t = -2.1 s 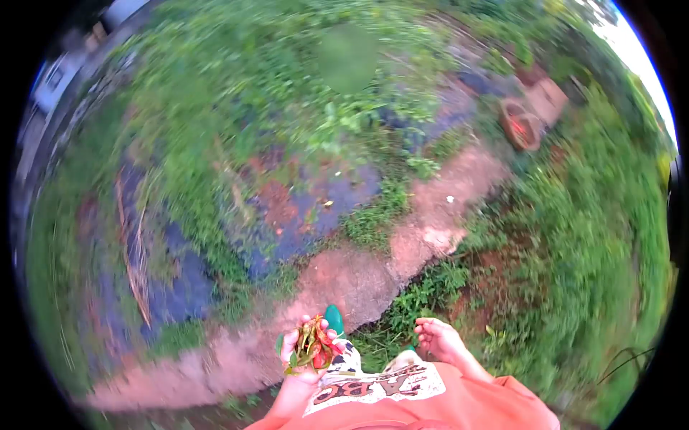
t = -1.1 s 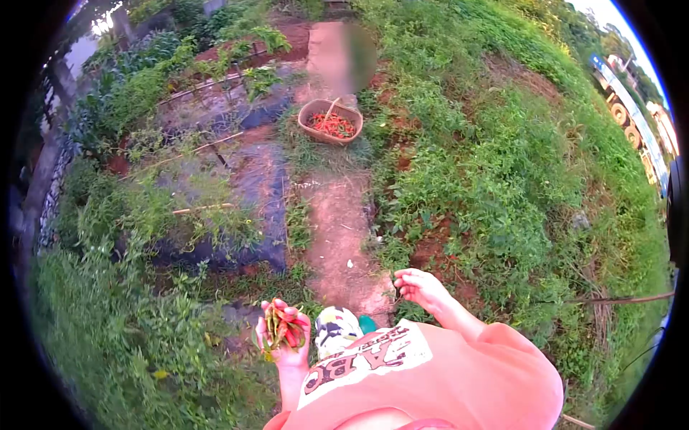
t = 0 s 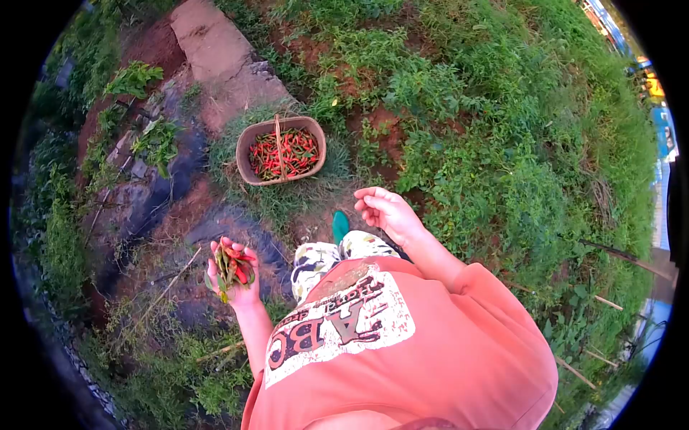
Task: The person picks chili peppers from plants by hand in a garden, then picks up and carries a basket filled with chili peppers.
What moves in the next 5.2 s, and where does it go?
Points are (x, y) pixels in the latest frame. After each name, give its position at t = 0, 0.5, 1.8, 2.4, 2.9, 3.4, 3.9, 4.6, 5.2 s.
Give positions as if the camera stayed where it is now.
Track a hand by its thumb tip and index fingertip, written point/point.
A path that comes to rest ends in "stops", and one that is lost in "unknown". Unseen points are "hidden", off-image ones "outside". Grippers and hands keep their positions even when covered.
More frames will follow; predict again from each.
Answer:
handful of red and green chili peppers: (230, 268) (234, 155) hidden hidden hidden hidden hidden hidden hidden
left hand: (210, 259)/(213, 243) (224, 147)/(231, 143) (278, 131)/(277, 146) (303, 128)/(301, 132) (359, 134)/(361, 141) (426, 58)/(426, 60) (449, 36)/(449, 38) (430, 49)/(427, 51) (436, 61)/(431, 63)
right hand: (368, 198)/(359, 196) (378, 161)/(373, 160) (423, 86)/(427, 88) (399, 97)/(400, 99) (364, 138)/(369, 138) (485, 187)/(486, 186) (500, 81)/(498, 82) (485, 117)/(485, 120) (489, 112)/(486, 108)

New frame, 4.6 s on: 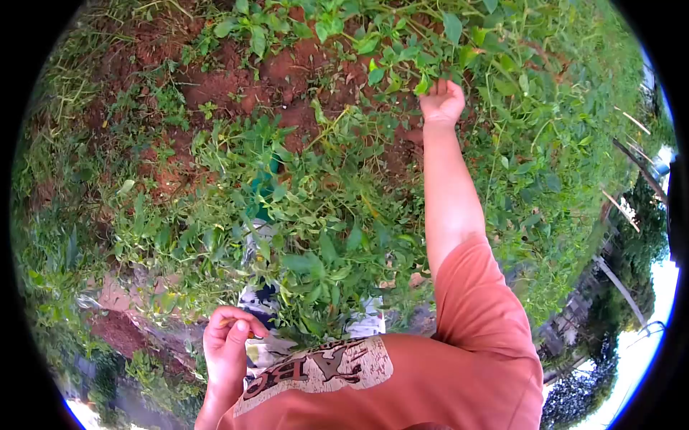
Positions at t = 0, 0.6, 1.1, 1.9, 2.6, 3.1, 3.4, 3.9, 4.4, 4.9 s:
pair of orange-red chili peppers: hidden hidden hidden (284, 185) (284, 185) (283, 215) (268, 222) (244, 232) (248, 232) (246, 237)
left hand: (243, 321)/(247, 318) (297, 323)/(293, 321) (286, 327)/(285, 325) (244, 316)/(250, 310) (272, 188)/(279, 177) (277, 218)/(283, 206) (275, 234)/(268, 230) (278, 217)/(276, 237) (281, 221)/(277, 235) (275, 235)/(256, 237)
right hand: (450, 80)/(447, 77) (460, 74)/(451, 76) (450, 73)/(448, 67) (373, 186)/(372, 180) (356, 199)/(351, 192) (360, 215)/(351, 206) (356, 220)/(354, 211) (361, 206)/(356, 209) (362, 204)/(356, 208) (391, 168)/(382, 164)

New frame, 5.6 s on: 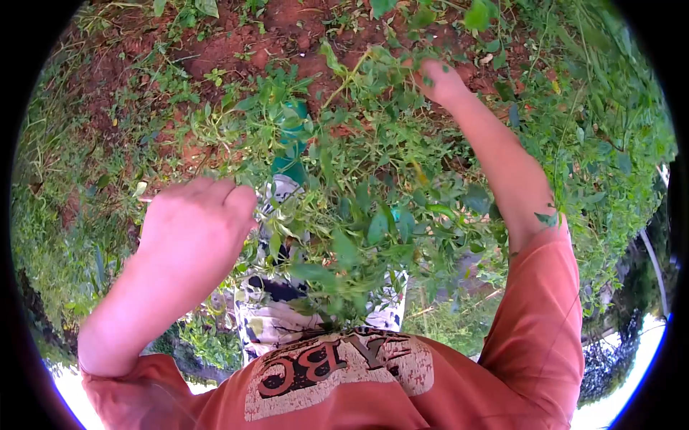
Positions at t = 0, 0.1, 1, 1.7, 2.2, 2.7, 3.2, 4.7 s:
pair of orange-red chili peppers: hidden hidden (146, 234) (168, 250) hidden hidden hidden hidden
left hand: (241, 225)/(234, 218) (240, 224)/(229, 216) (97, 217)/(115, 184) (166, 265)/(166, 229) unknown
right hand: (416, 74)/(414, 65) (409, 65)/(407, 60) (452, 171)/(454, 163) (455, 166)/(458, 160) (460, 194)/(454, 184) (459, 222)/(453, 205) (428, 226)/(423, 213) (229, 115)/(214, 119)

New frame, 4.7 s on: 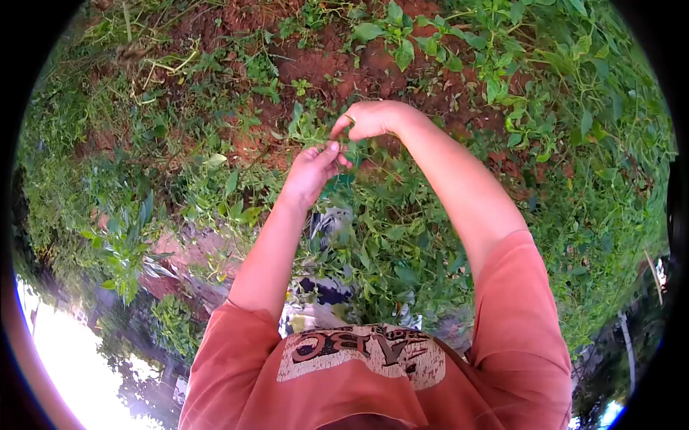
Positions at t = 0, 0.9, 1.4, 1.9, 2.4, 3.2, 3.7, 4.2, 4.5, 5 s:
small bunch of yellow-green chili peppers: hidden (384, 146) (434, 202) (389, 214) (373, 224) (397, 221) (449, 185) (468, 196) (460, 197) (513, 369)
left hand: (336, 145)/(343, 148) (359, 151)/(360, 150) (336, 147)/(334, 147) (336, 178)/(345, 162) (334, 195)/(341, 182) (361, 175)/(359, 170) (476, 139)/(481, 132) (500, 162)/(500, 154) (565, 242)/(559, 239) (549, 381)/(542, 380)
right hand: (356, 137)/(335, 132) (411, 165)/(410, 160) (406, 172)/(407, 174) (370, 211)/(372, 209) (354, 216)/(351, 203) (401, 212)/(394, 197) (481, 166)/(477, 165) (500, 171)/(494, 166) (493, 175)/(485, 175) (527, 359)/(528, 354)

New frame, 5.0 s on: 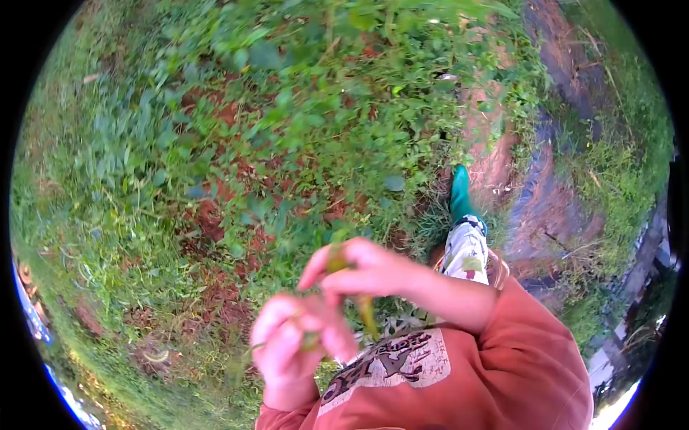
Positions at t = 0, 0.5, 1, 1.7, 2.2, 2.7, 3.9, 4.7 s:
wicker basket of chili peppers: (493, 269) (493, 269) (493, 269) (476, 273) (483, 272) (530, 278) hidden hidden
small bunch of yellow-green chili peppers: (357, 296) (514, 213) (541, 258) (471, 266) hidden hidden hidden hidden
left hand: (280, 325)/(305, 317) (518, 181)/(510, 182) (542, 209)/(533, 201) (524, 224)/(515, 222) (528, 196)/(522, 196) (583, 176)/(577, 178) unknown
right hand: (322, 283)/(309, 284) (508, 215)/(501, 202) (538, 256)/(536, 257) (468, 278)/(475, 281) (483, 288)/(479, 294) (536, 294)/(533, 298) unknown

